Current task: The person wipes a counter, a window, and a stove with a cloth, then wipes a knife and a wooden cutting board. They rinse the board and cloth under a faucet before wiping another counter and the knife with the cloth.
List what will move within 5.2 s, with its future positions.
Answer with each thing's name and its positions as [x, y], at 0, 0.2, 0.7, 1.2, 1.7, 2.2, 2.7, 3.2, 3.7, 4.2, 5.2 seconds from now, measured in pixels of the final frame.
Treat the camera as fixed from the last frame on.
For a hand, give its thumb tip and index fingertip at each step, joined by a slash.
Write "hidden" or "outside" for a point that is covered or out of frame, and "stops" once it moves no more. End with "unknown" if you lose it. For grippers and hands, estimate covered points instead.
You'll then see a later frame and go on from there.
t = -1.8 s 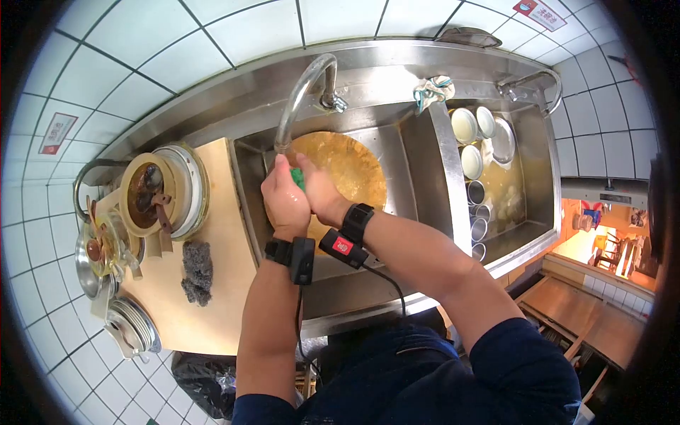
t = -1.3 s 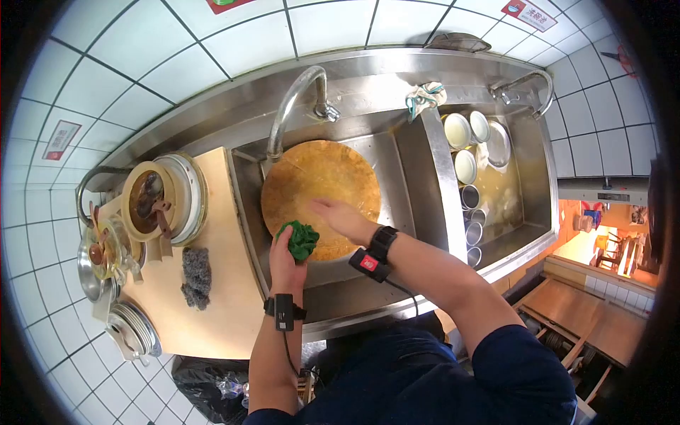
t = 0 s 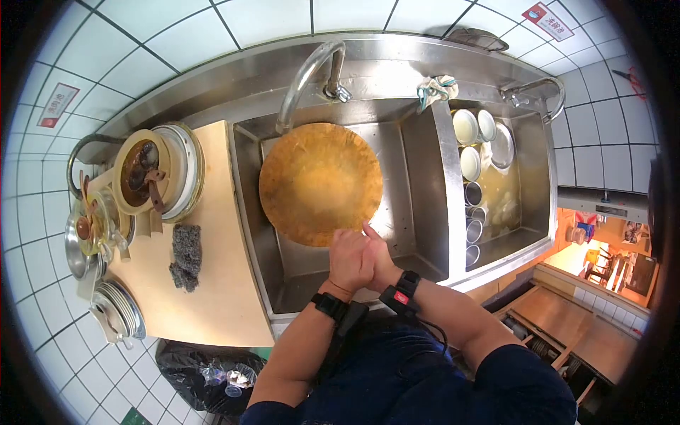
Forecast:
green cloth: hidden hidden [310, 279] [306, 285] [304, 286] [306, 287] [306, 288] [308, 287] [310, 286] [346, 327] [369, 415]
left hand: [376, 249]/[369, 249] [364, 248]/[360, 252] [272, 258]/[299, 267] [271, 265]/[295, 271] [271, 266]/[296, 273] [274, 266]/[299, 272] [274, 264]/[296, 273] [275, 265]/[301, 272] [276, 265]/[299, 273] [310, 324]/[330, 316] outside
right hand: [366, 223]/[343, 239] [358, 225]/[338, 238] [347, 105]/[359, 89] [340, 98]/[351, 104] [341, 97]/[352, 103] [341, 94]/[352, 102] [341, 97]/[351, 102] [343, 98]/[351, 101] [357, 124]/[363, 101] [497, 285]/[469, 246] [368, 421]/[361, 413]

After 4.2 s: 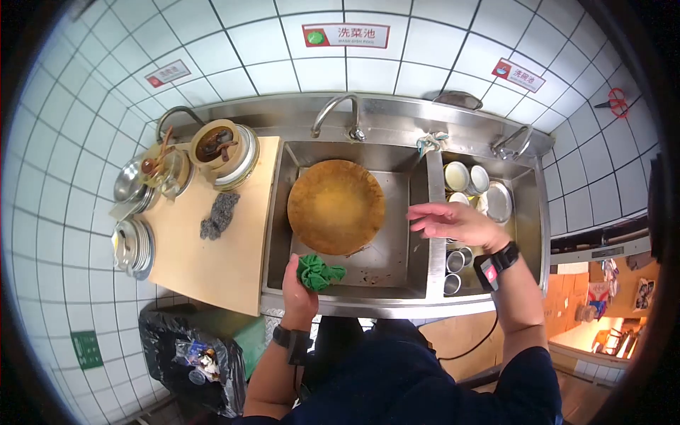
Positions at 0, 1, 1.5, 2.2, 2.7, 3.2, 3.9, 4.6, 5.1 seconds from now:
green cloth: [318, 272] [316, 406] outside outside hidden hidden hidden hidden hidden
left hand: [292, 257]/[309, 259] outside outside unknown
right hand: [427, 231]/[411, 210] [312, 408]/[308, 401] outside outside unknown

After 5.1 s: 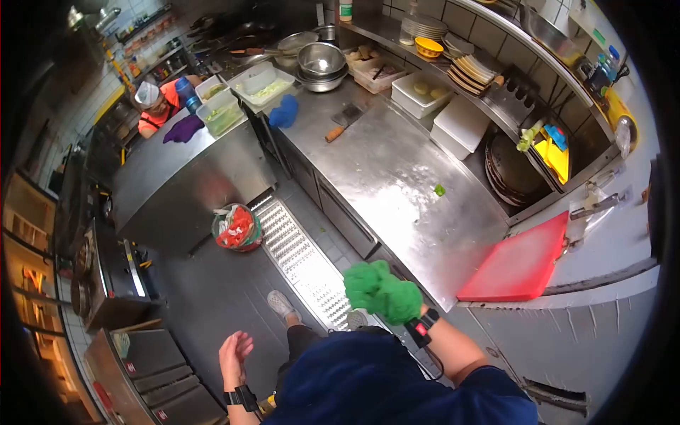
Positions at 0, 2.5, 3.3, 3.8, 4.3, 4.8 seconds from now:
green cloth: [381, 291] hidden [430, 286] [474, 245] [488, 221] [432, 184]
cleaver with wooden handle: [345, 119] [345, 119] [345, 119] [345, 119] [351, 115] [332, 115]
left hand: [233, 335]/[241, 332] [230, 166]/[234, 173] [312, 159]/[314, 166] [347, 138]/[343, 129] [335, 138]/[344, 123] [310, 137]/[319, 123]

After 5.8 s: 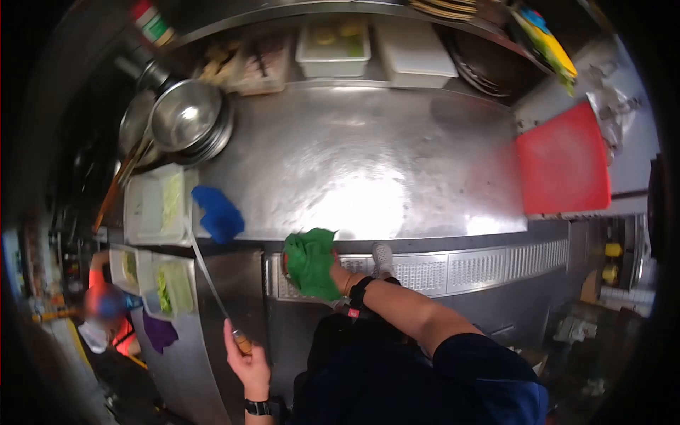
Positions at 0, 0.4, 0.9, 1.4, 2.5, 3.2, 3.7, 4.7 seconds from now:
green cloth: [311, 261] [455, 221] [505, 196] [394, 218] [482, 227] [466, 111] [347, 106] [254, 124]
cleaver with wooden handle: [206, 274] [231, 217] [286, 194] [217, 263] [235, 193] [252, 172] [216, 208] [205, 284]
left hand: [254, 345]/[229, 321] [278, 304]/[253, 276] [326, 286]/[300, 257] [273, 341]/[244, 320] [276, 288]/[251, 257] [296, 248]/[274, 231] [269, 281]/[244, 262] [275, 342]/[245, 329]
right hand: [312, 279]/[303, 266] [461, 235]/[448, 221] [493, 201]/[496, 192] [380, 242]/[375, 223] [472, 230]/[477, 224] [456, 115]/[459, 117] [332, 112]/[338, 104] [259, 135]/[252, 130]

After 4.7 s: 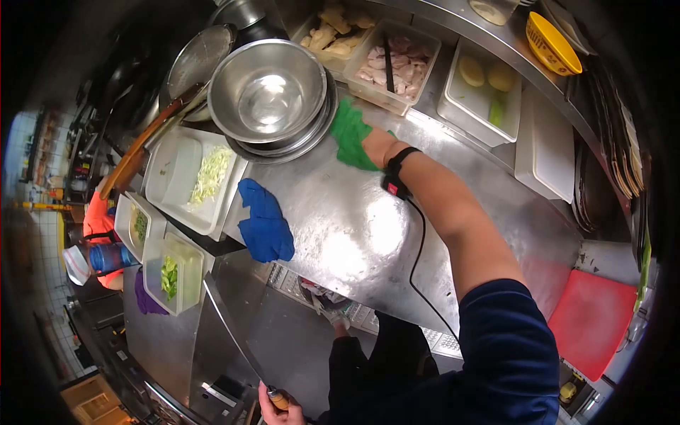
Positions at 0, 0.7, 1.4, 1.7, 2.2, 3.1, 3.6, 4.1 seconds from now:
green cloth: [350, 135] [319, 311] [499, 287] [331, 290] [465, 253] [499, 343] [509, 322] [387, 346]
cleaver with wooden handle: [233, 329] [206, 345] [228, 338] [203, 352] [179, 361] [289, 336] [368, 262] [379, 236]
left hand: [291, 403]/[264, 382] [265, 404]/[237, 385] [267, 403]/[239, 380] [249, 408]/[222, 388] [235, 409]/[210, 391] [279, 389]/[270, 354] [336, 312]/[345, 284] [376, 347]/[376, 333]
right hand: [350, 153]/[344, 141] [323, 323]/[306, 310] [482, 299]/[485, 295] [339, 313]/[333, 301] [445, 261]/[448, 242] [504, 346]/[503, 342] [521, 334]/[525, 318] [399, 349]/[384, 333]

